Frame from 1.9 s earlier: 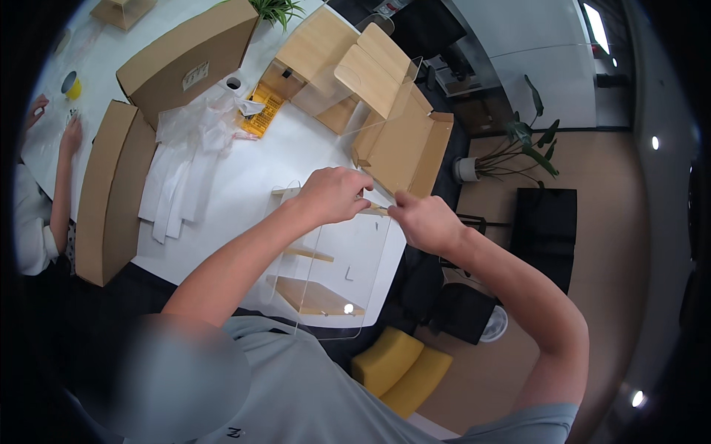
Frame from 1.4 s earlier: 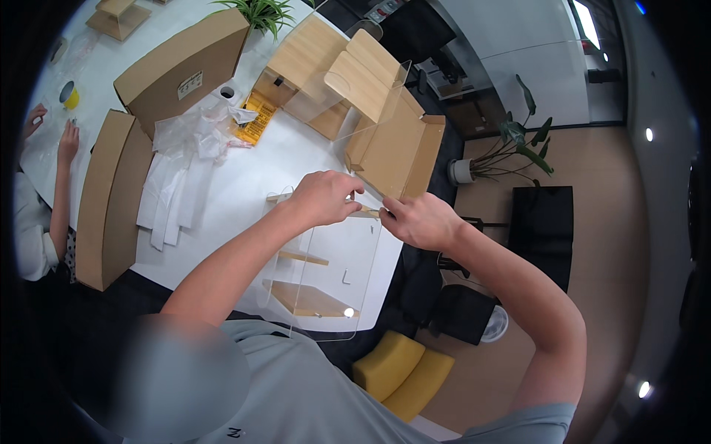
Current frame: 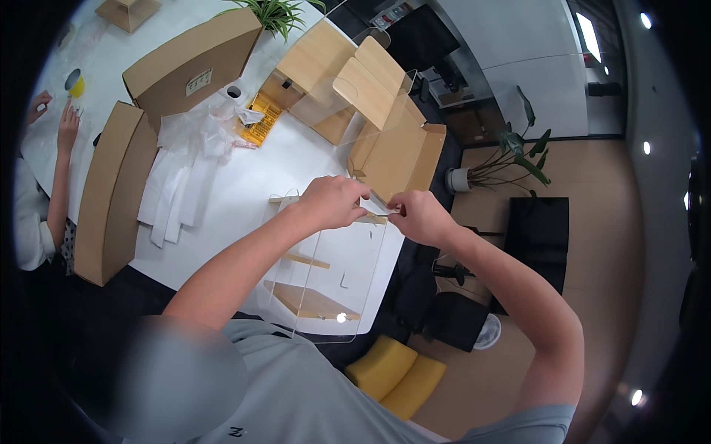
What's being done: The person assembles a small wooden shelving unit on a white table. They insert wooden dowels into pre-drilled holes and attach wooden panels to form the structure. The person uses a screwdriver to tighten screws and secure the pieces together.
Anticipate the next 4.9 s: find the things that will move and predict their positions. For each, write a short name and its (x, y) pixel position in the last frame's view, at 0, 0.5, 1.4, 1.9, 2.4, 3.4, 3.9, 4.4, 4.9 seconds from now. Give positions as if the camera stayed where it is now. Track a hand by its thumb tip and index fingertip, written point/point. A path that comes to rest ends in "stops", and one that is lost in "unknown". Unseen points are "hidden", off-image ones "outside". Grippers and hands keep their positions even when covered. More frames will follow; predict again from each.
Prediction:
small black-handled screwdriver: (398, 212) (377, 202) (391, 212) (394, 214) (392, 216) (390, 214) (390, 213) (397, 216) (395, 216)
right hand: (393, 217)/(392, 210) (390, 185)/(381, 184) (403, 217)/(403, 211) (403, 222)/(399, 211) (397, 224)/(388, 217) (400, 223)/(397, 217) (401, 223)/(392, 215) stops

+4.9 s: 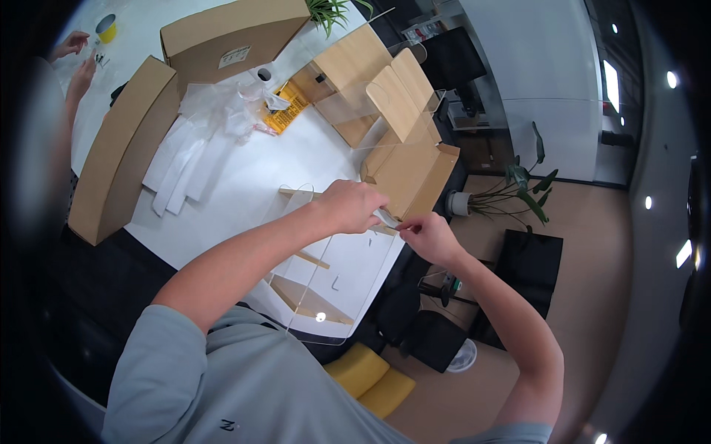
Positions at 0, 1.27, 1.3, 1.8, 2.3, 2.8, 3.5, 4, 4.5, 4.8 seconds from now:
small black-handled screwdriver: (404, 229) (402, 230) (403, 229) (399, 225) (403, 226) (395, 215) (386, 212) stops
left hand: (375, 220)/(377, 208) (375, 223)/(377, 210) (375, 223)/(377, 210) (372, 222)/(378, 201) (357, 222)/(368, 192) (357, 203)/(355, 193) stops
right hand: (406, 235)/(399, 227) (401, 237)/(396, 234) (401, 237)/(396, 233) (410, 237)/(405, 230) (402, 231)/(397, 229) (397, 219)/(386, 212) (397, 223)/(392, 217) (391, 218)/(382, 213) (389, 219)/(382, 215) (399, 217)/(390, 212)

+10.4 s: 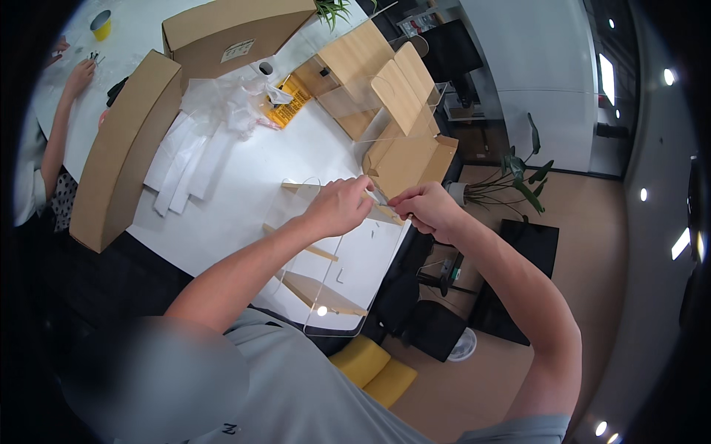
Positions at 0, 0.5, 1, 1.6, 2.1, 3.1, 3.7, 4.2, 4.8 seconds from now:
small black-handled screwdriver: (394, 204) (392, 206) (392, 204) (394, 204) (394, 205) (397, 205) (397, 209) (400, 200) (414, 202)
right hand: (399, 211)/(390, 209) (400, 213)/(389, 205) (401, 216)/(392, 208) (398, 210)/(389, 209) (399, 212)/(392, 208) (398, 210)/(392, 204) (395, 212)/(391, 210) (405, 156)/(393, 164) (425, 182)/(413, 205)

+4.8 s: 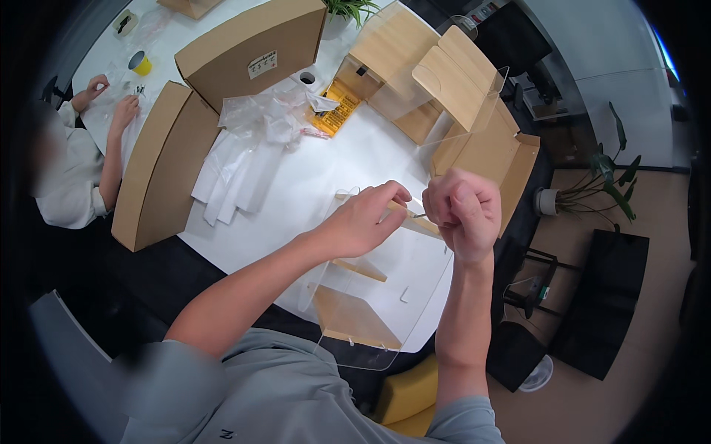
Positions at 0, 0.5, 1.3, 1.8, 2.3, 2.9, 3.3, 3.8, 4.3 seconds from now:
small black-handled screwdriver: (425, 215) (456, 217) (472, 271) (424, 272) (399, 282) stops
L-shaped metal hex key: (402, 295) (402, 295) (402, 295) (402, 295) (407, 295) (412, 295) (441, 302) (452, 235) (448, 233)
left hand: (402, 214)/(402, 201) (397, 213)/(397, 200) (386, 194)/(386, 176) (327, 253)/(322, 240) (334, 255)/(331, 250) (337, 237)/(326, 212) (397, 211)/(405, 187) (401, 219)/(407, 195) (405, 223)/(410, 205)
right hand: (460, 185)/(450, 219) (480, 166)/(454, 215) (459, 270)/(467, 260) (407, 273)/(416, 263) (390, 287)/(395, 288) (407, 296)/(404, 300) (437, 302)/(432, 302) (460, 242)/(463, 245) (460, 243)/(463, 244)

